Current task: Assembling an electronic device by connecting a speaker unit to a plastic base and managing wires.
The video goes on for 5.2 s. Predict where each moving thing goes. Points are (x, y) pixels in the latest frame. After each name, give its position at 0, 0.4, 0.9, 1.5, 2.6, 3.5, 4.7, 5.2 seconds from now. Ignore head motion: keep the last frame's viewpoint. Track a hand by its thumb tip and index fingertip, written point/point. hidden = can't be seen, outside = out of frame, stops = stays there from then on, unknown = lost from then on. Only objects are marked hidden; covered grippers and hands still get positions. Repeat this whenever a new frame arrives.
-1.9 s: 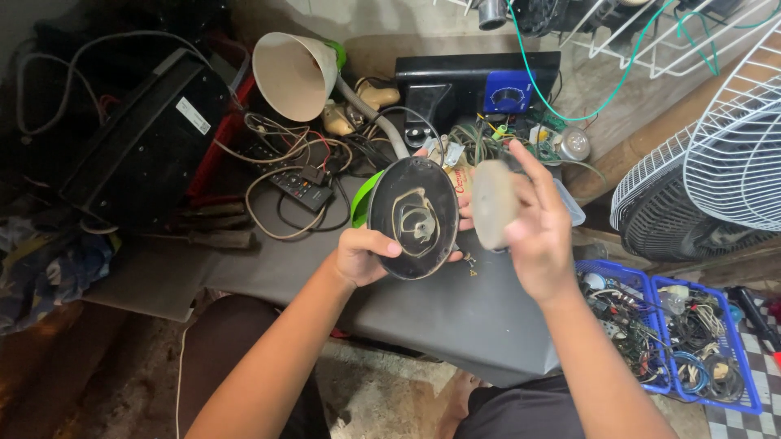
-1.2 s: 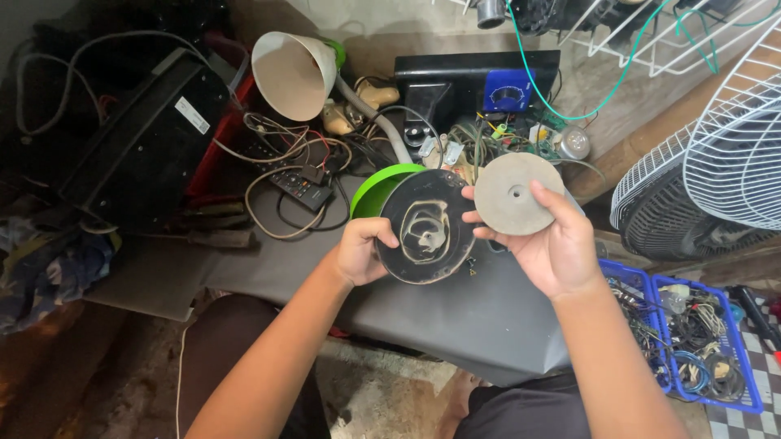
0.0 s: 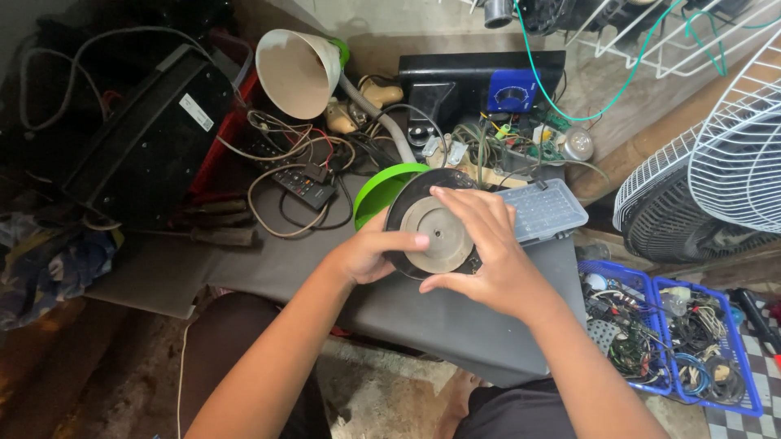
black round base cover: (436, 223) (434, 223) (435, 220) (436, 217) (433, 211) (518, 181) (433, 245) (434, 247)
green gooseneck desk lamp: (382, 189) (382, 189) (382, 189) (382, 189) (382, 189) (382, 189) (398, 189) (401, 183)
left hand: (425, 242)/(443, 207) (427, 244)/(435, 205) (436, 241)/(437, 203) (437, 235)/(431, 203) (438, 216)/(437, 206) (369, 172)/(374, 152) (408, 183)/(400, 183) (405, 179)/(403, 181)
right hand: (420, 291)/(435, 193) (419, 291)/(429, 195) (420, 275)/(436, 190) (458, 214)/(459, 193) (420, 284)/(426, 209) (549, 180)/(540, 189) (451, 225)/(437, 180) (450, 222)/(438, 160)

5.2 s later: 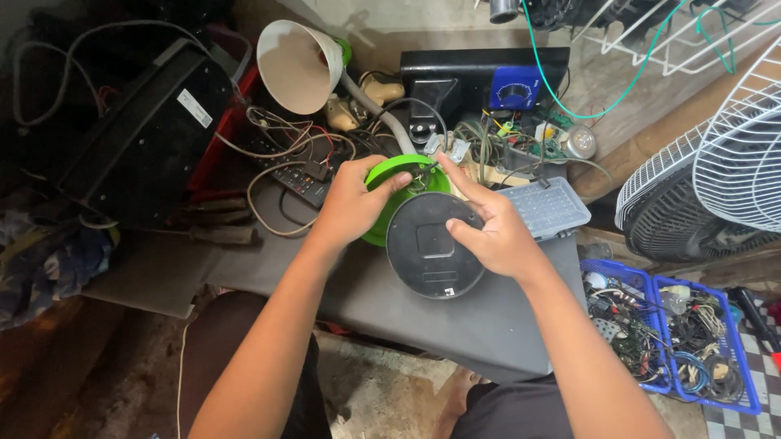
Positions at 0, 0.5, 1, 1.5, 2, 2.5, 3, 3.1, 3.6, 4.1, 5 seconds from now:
black round base cover: (436, 245) (429, 240) (430, 239) (433, 230) (421, 207) (422, 203) (420, 199) (421, 197) (470, 177) (474, 184) (434, 204)
green gooseneck desk lamp: (404, 180) (401, 171) (402, 169) (403, 156) (396, 148) (401, 143) (400, 142) (400, 141) (396, 187) (404, 196) (392, 121)
left hand: (406, 176)/(404, 178) (412, 169)/(411, 171) (409, 164)/(406, 172) (412, 159)/(409, 167) (414, 158)/(409, 162) (405, 148)/(407, 152) (383, 125)/(407, 144) (378, 119)/(410, 140) (419, 160)/(404, 139) (423, 203)/(409, 163) (423, 175)/(423, 159)
right hand: (451, 220)/(439, 157) (450, 213)/(434, 133) (450, 215)/(437, 132) (457, 209)/(450, 150) (451, 190)/(438, 162) (450, 183)/(440, 157) (450, 181)/(438, 156) (451, 180)/(440, 154) (495, 164)/(484, 144) (500, 166)/(490, 148) (471, 183)/(471, 160)

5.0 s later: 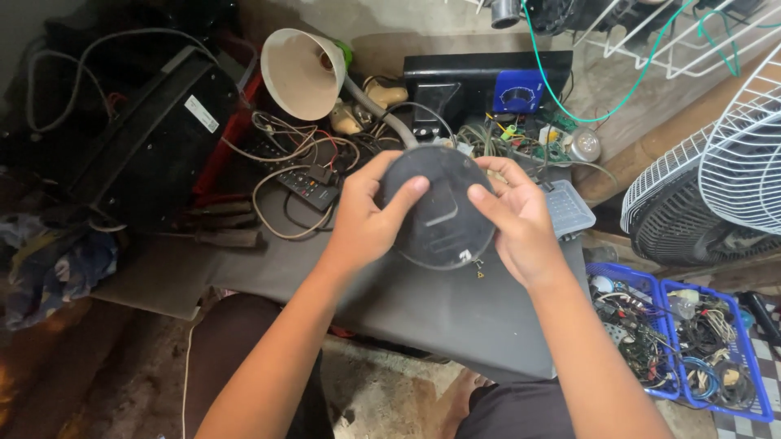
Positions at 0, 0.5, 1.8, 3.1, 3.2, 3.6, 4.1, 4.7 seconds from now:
black round base cover: (437, 207) (444, 179) (505, 193) (482, 172) (487, 168) (472, 171) (485, 168) (479, 173)
green gooseneck desk lamp: (395, 127) (395, 127) (417, 203) (407, 203) (406, 203) stops
left hand: (425, 179)/(426, 163) (416, 180)/(403, 154) (432, 196)/(416, 168) (424, 190)/(410, 172) (424, 191)/(410, 172) (420, 195)/(410, 176) (417, 181)/(414, 170) (413, 179)/(409, 165)
right hand: (474, 187)/(474, 164) (455, 189)/(467, 169) (510, 201)/(509, 177) (482, 179)/(474, 157) (484, 170)/(476, 147) (477, 181)/(468, 159) (485, 170)/(475, 150) (480, 178)/(469, 151)

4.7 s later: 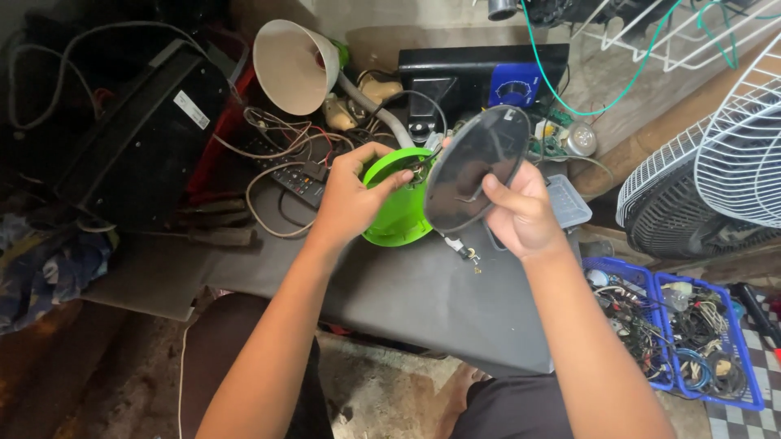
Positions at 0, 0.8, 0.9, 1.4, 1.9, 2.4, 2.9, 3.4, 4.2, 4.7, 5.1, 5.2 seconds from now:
black round base cover: (477, 168) (457, 175) (440, 198) (409, 204) (411, 200) (410, 196) (412, 193) stops
green gooseneck desk lamp: (398, 196) (387, 194) (383, 190) (396, 151) (401, 148) (396, 143) (396, 144) (399, 138) stops
left hand: (410, 175)/(406, 161) (404, 166)/(403, 156) (403, 163)/(402, 154) (400, 165)/(399, 148) (386, 136)/(399, 146) (366, 128)/(390, 138) (421, 207)/(398, 142) (423, 205)/(398, 144) (427, 200)/(410, 153) (425, 198)/(407, 154) stops
right hand: (478, 174)/(466, 146) (465, 183)/(460, 163) (447, 203)/(449, 182) (417, 211)/(425, 193) (418, 204)/(429, 184) (419, 201)/(429, 184) (417, 196)/(427, 180) (428, 196)/(462, 152) (446, 173)/(445, 154) (438, 176)/(430, 159) stops

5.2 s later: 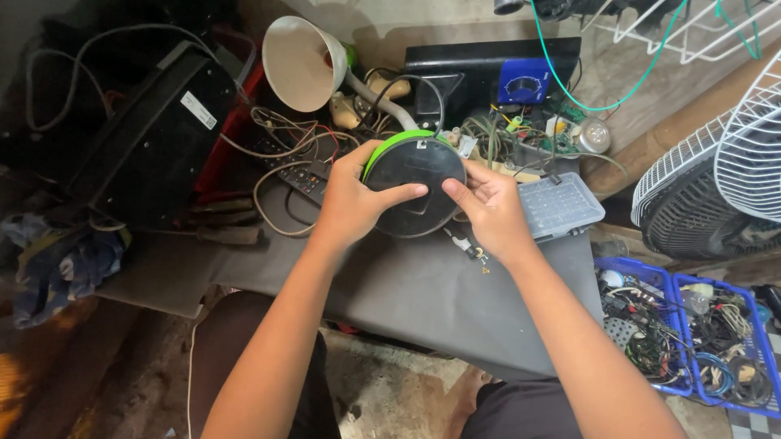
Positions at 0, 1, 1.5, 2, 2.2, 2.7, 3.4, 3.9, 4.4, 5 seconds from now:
black round base cover: (415, 187) (413, 193) (414, 202) stops
green gooseneck desk lamp: (400, 137) (402, 149) (402, 165) stops
left hand: (427, 194)/(409, 153) (428, 203)/(414, 166) (426, 213)/(411, 179) (419, 211)/(400, 187) (420, 211)/(399, 188) (426, 214)/(401, 184) (426, 213)/(401, 182) (413, 233)/(398, 179) (413, 226)/(401, 181) (420, 224)/(401, 180)
right hand: (442, 176)/(437, 154) (451, 171)/(442, 150) (431, 143)/(424, 157) (444, 195)/(439, 163) (442, 190)/(439, 163) (445, 189)/(443, 166) (439, 176)/(433, 156) (437, 174)/(429, 156) (438, 176)/(431, 159) (433, 174)/(422, 165)

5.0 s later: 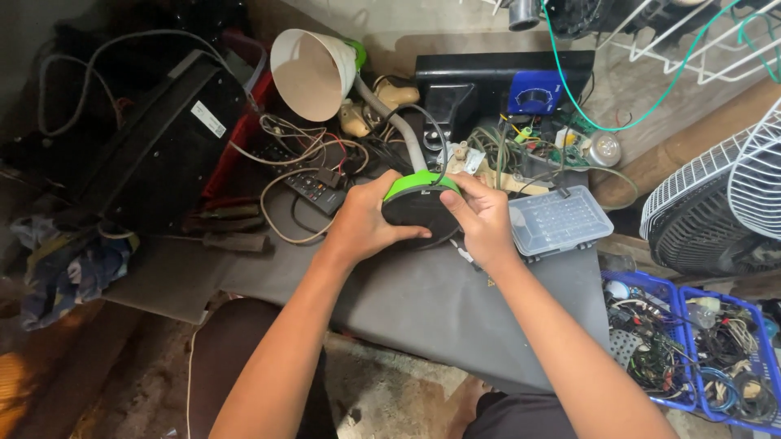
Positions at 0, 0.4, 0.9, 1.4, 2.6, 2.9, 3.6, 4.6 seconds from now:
green gooseneck desk lamp: (415, 179) (416, 178) (410, 164) (408, 162) (414, 170) stops
left hand: (426, 237)/(409, 192) (425, 207)/(403, 182) (405, 171)/(402, 178) (400, 169)/(398, 185) (409, 178)/(399, 192) (401, 175)/(394, 190) (398, 173)/(403, 192) (405, 177)/(410, 188)
right hand: (441, 188)/(430, 178) (443, 184)/(434, 181) (455, 171)/(437, 182) (450, 169)/(435, 183) (447, 194)/(439, 182) (441, 188)/(436, 184) (441, 192)/(434, 188) (431, 214)/(424, 187)

